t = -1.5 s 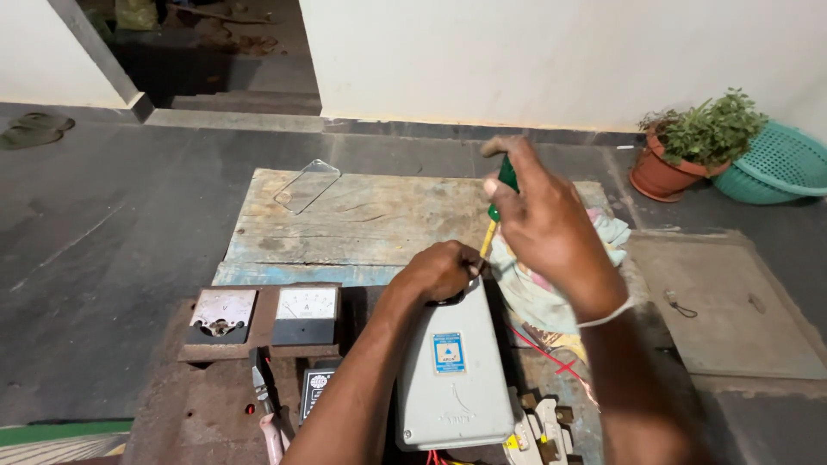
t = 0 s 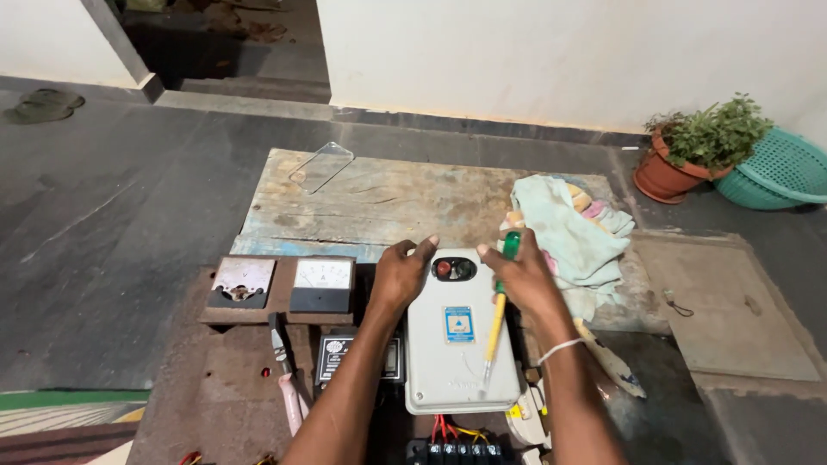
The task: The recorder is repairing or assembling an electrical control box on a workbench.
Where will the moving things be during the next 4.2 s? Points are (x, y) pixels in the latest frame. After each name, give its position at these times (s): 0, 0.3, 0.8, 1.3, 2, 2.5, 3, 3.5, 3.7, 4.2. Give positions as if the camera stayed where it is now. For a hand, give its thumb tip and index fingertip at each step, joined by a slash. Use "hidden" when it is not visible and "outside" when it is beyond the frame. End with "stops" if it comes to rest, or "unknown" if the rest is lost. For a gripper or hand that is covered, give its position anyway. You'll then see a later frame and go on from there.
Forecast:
green-handled screwdriver: (501, 300) (519, 315) (515, 310) (506, 318) (504, 314) (496, 314) (487, 320) (454, 323) (425, 336) (436, 322)
pink-handled pliers: (286, 375) (286, 375) (286, 375) (286, 375) (286, 375) (286, 375) (286, 375) (300, 364) (292, 364) (268, 355)
left hand: (435, 239)/(425, 257) (430, 242)/(419, 250) (444, 318)/(432, 264) (446, 318)/(442, 262) (442, 303)/(440, 263) (447, 302)/(443, 267) (419, 312)/(422, 265) (313, 357)/(270, 319) (295, 359)/(279, 328) (254, 333)/(252, 319)
right hand: (481, 247)/(498, 241) (475, 285)/(480, 284) (478, 278)/(513, 262) (459, 304)/(468, 269) (460, 299)/(470, 263) (455, 301)/(463, 270) (451, 303)/(460, 261) (428, 320)/(424, 294) (380, 343)/(373, 308) (391, 341)/(388, 304)

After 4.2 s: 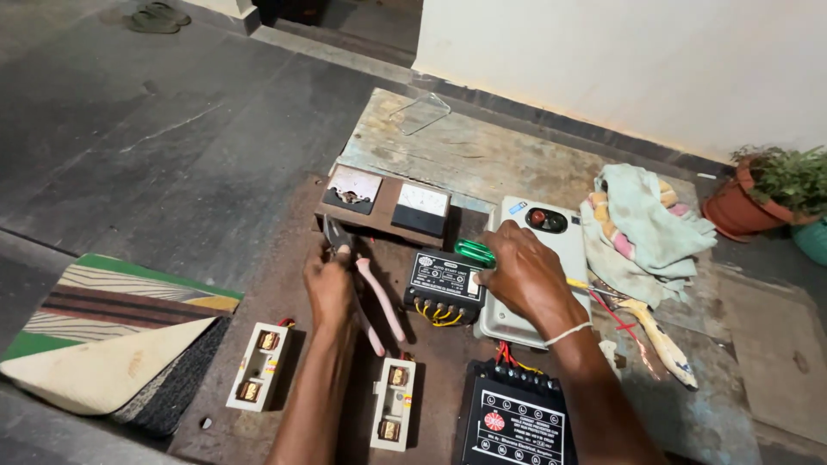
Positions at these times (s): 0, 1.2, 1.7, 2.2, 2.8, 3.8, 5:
green-handled screwdriver: (523, 270) (508, 272) (471, 249) (464, 286) (421, 291) (478, 298) (449, 273)
white ceramic fuse carrier with yellow sticker: (593, 373) (593, 373) (593, 373) (593, 373) (593, 373) (586, 375) (541, 274)
left hand: (347, 246)/(344, 236) (415, 326)/(418, 273) (448, 337)/(428, 268) (451, 327)/(436, 265) (430, 311)/(394, 245) (483, 327)/(479, 256) (453, 275)/(445, 223)
right hand: (477, 277)/(480, 245) (458, 267)/(462, 242) (452, 213)/(448, 205) (448, 270)/(454, 253) (415, 289)/(415, 262) (577, 367)/(571, 322) (529, 253)/(546, 241)

